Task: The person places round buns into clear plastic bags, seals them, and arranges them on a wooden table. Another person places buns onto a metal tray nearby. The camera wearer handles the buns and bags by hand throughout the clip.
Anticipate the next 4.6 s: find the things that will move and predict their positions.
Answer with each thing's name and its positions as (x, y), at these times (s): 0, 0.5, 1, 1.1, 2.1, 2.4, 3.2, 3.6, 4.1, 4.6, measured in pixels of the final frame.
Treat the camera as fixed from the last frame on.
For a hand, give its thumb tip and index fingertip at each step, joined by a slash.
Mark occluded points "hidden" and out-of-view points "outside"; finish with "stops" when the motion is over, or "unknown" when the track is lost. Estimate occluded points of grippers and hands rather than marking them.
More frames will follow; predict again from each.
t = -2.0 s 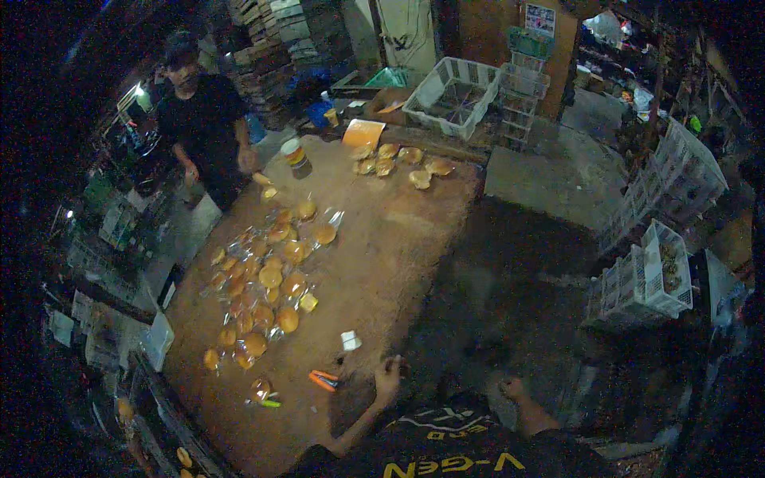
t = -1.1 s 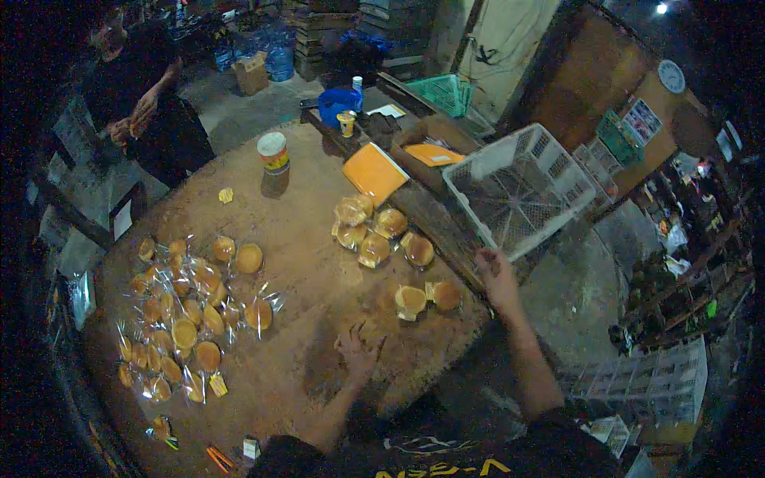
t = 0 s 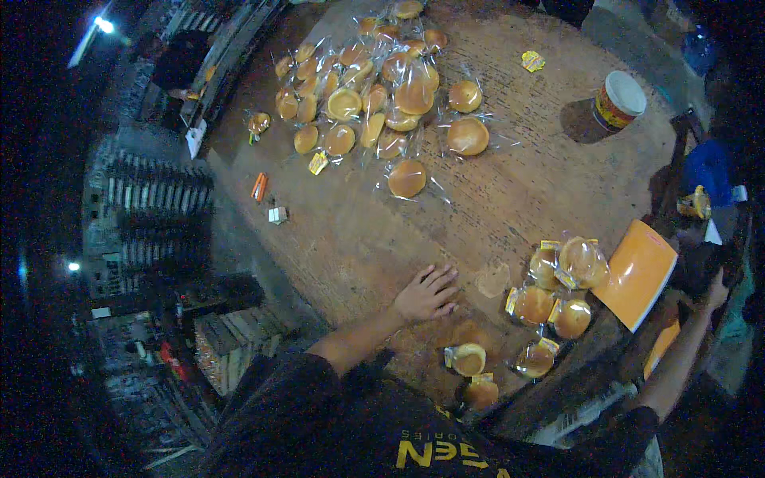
dark cloth rag: (698, 270) (485, 207) (341, 268) (346, 273) (418, 286) (417, 282) (420, 283) (421, 284) (426, 283) (415, 310)
small staple box: (277, 215) (277, 215) (290, 210) (293, 206) (270, 170) stops
stack of yellow labels: (318, 163) (318, 163) (318, 163) (318, 163) (324, 163) (330, 162) (335, 163) (348, 165) (301, 182) (419, 265)
left hand: (453, 306)/(457, 286) (418, 345)/(423, 325) (295, 216)/(285, 198) (298, 214)/(291, 196) (334, 170)/(322, 152) (333, 171)/(326, 157) (335, 167)/(331, 152) (348, 173)/(345, 160) (303, 188)/(299, 174) (413, 285)/(424, 258)
right hand: (715, 244)/(726, 248) (513, 217)/(529, 197) (350, 291)/(362, 267) (354, 292)/(370, 270) (428, 292)/(457, 290) (430, 292)/(464, 292) (436, 291)/(481, 295) (438, 291)/(482, 294) (438, 286)/(474, 286) (398, 325)/(422, 319)

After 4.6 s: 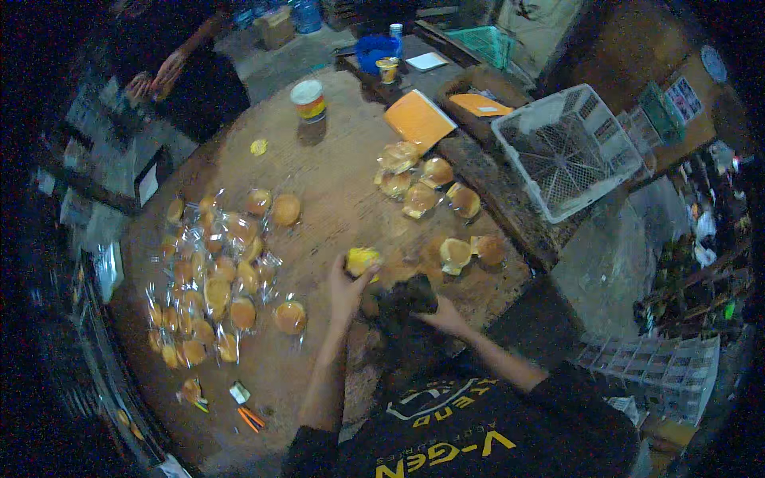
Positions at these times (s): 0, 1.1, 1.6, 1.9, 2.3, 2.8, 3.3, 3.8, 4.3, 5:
dark cloth rag: (409, 304) (437, 299) (341, 242) (362, 447) (354, 179) (374, 430) (322, 293) (304, 324) (285, 359) (314, 392)
orange stapler: (251, 418) (251, 418) (251, 418) (251, 418) (251, 418) (251, 418) (251, 418) (251, 418) (251, 418) (243, 404)
small staple box: (239, 392) (239, 392) (239, 392) (239, 392) (239, 392) (239, 392) (239, 392) (239, 392) (236, 379) (249, 416)
stack of yellow labels: (363, 261) (495, 176) stops
bun in clear bag: (289, 317) (289, 317) (290, 318) (223, 390) (280, 470) outside (330, 462) (288, 309) (302, 296) (302, 296)
left hand: (376, 267)/(361, 257) (425, 182)/(400, 169) (307, 325)/(274, 319) (238, 392)/(211, 395) (288, 465)/(270, 475) outside (341, 458)/(323, 466) (299, 319)/(264, 313) (248, 372)/(233, 372) (252, 408)/(252, 405)
right hand: (415, 316)/(417, 297) (443, 299)/(427, 269) (359, 267)/(344, 250) (360, 438)/(349, 434) (361, 200)/(359, 181) (370, 421)/(343, 414) (341, 315)/(327, 306) (382, 436)/(370, 433) (298, 368)/(291, 355) (347, 395)/(326, 397)

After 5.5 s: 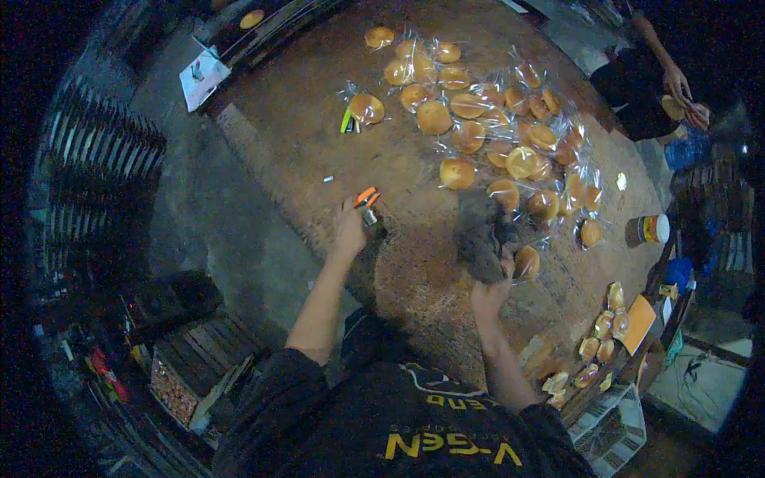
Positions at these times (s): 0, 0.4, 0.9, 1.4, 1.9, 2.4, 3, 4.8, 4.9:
dark cloth rag: (484, 235) (374, 246) (381, 234) (433, 277) (487, 264) (410, 152) (366, 215) (246, 83) (256, 76)
orange stapler: (366, 197) (324, 243) (295, 357) (278, 315) (437, 210) (425, 214) stops
small staple box: (371, 216) (331, 261) (303, 372) (290, 338) (434, 231) (425, 232) stops
small strip of staples: (327, 178) (327, 178) (327, 178) (327, 178) (327, 178) (285, 221) (246, 265) hidden hidden
left hand: (376, 226)/(365, 207) (341, 267)/(327, 255) (302, 363)/(302, 363) (295, 326)/(290, 321) (434, 228)/(441, 208) (336, 189)/(336, 180) (248, 264)/(247, 262) (270, 306)/(271, 309) (269, 305)/(269, 308)
right hand: (473, 270)/(494, 254) (388, 277)/(385, 249) (376, 269)/(375, 245) (453, 273)/(455, 254) (517, 265)/(526, 252) (434, 158)/(446, 145) (391, 232)/(396, 212) (257, 110)/(244, 90) (273, 95)/(260, 76)

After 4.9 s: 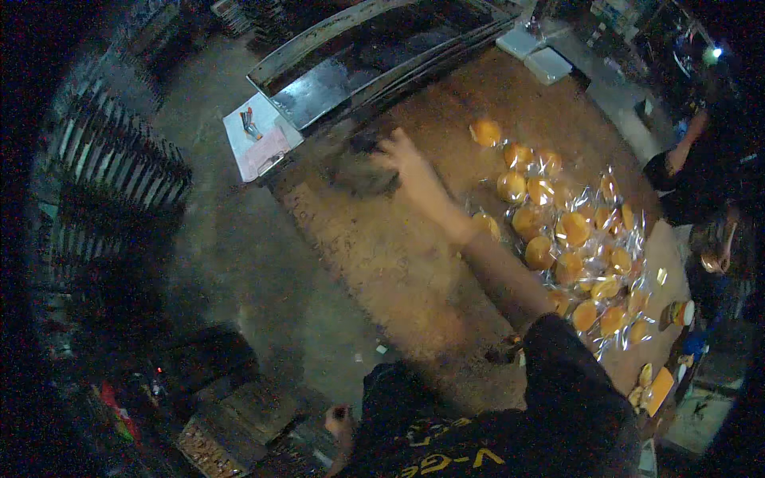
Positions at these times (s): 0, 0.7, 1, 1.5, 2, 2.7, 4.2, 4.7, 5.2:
dark cloth rag: (362, 167) (350, 240) (538, 60) (493, 89) (435, 115) (243, 347) (435, 342) (471, 331) (465, 316)
small strip of staples: hidden hidden hidden hidden hidden hidden (321, 343) (424, 285) hidden
left hand: (346, 405)/(345, 408) (319, 394)/(318, 393) (310, 353)/(307, 350) (299, 341)/(300, 342) (315, 363)/(312, 363) (314, 431)/(316, 432) (318, 339)/(314, 336) (415, 285)/(415, 279) (412, 269)/(415, 258)
right hand: (385, 198)/(370, 169) (379, 230)/(390, 218) (530, 79)/(538, 77) (486, 97)/(482, 80) (414, 128)/(404, 115) (254, 335)/(258, 327) (469, 341)/(454, 329) (491, 334)/(486, 324) (475, 258)/(506, 240)

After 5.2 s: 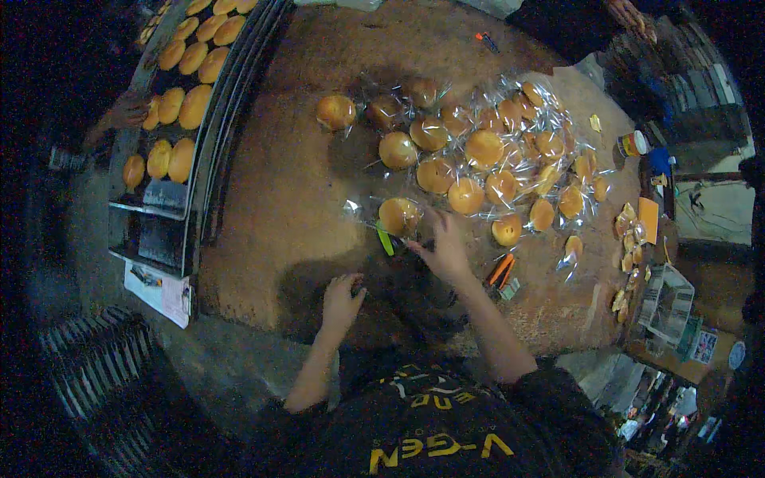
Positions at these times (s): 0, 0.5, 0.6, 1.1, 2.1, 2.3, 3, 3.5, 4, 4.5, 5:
bun in clear bag: (399, 216) (408, 194) (412, 193) (436, 206) (436, 206) (436, 206) (403, 263) (367, 260) stops
pile of bagged buns: (490, 153) (490, 154) (486, 156) (464, 179) (473, 186) (459, 186) (458, 188) (484, 184) (497, 195) (493, 199) (456, 199)
left hand: (363, 289)/(359, 277) (399, 246)/(400, 217) (400, 249)/(407, 222) (350, 187)/(340, 161) (366, 155)/(360, 130) (377, 193)/(365, 168) (436, 256)/(428, 236) (447, 297)/(441, 275) (471, 327)/(467, 308) (458, 335)/(451, 331) (419, 310)/(391, 309)
right hand: (410, 246)/(429, 210) (433, 176)/(442, 160) (473, 133)/(483, 119) (449, 154)/(458, 131) (519, 89)/(530, 77) (535, 94)/(546, 90) (506, 161)/(511, 141) (552, 271)/(555, 268) (587, 269)/(597, 262) (585, 167)/(593, 155) (579, 183)/(579, 168)

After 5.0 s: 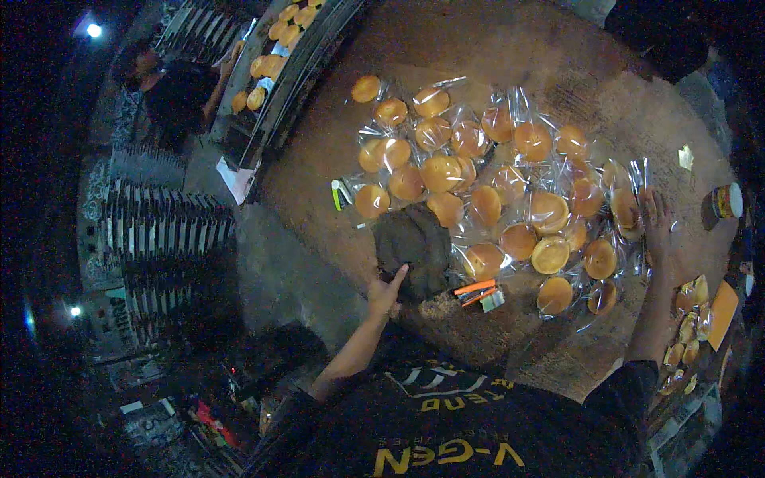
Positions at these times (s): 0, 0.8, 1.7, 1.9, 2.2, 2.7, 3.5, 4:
dark cloth rag: (411, 251) (415, 290) (359, 209) (341, 264) (350, 283) (546, 236) (625, 133) (625, 133)
left hand: (407, 271)/(389, 262) (366, 301)/(376, 285) (331, 357)/(340, 363) (331, 366)/(340, 368) (329, 348)/(335, 350) (377, 304)/(380, 305) unknown
right hand: (647, 211)/(651, 193) (412, 291)/(429, 277) (340, 244)/(349, 224) (327, 288)/(337, 267) (335, 307)/(349, 287) (511, 254)/(523, 242) (576, 228)/(545, 214) (599, 275)/(577, 261)

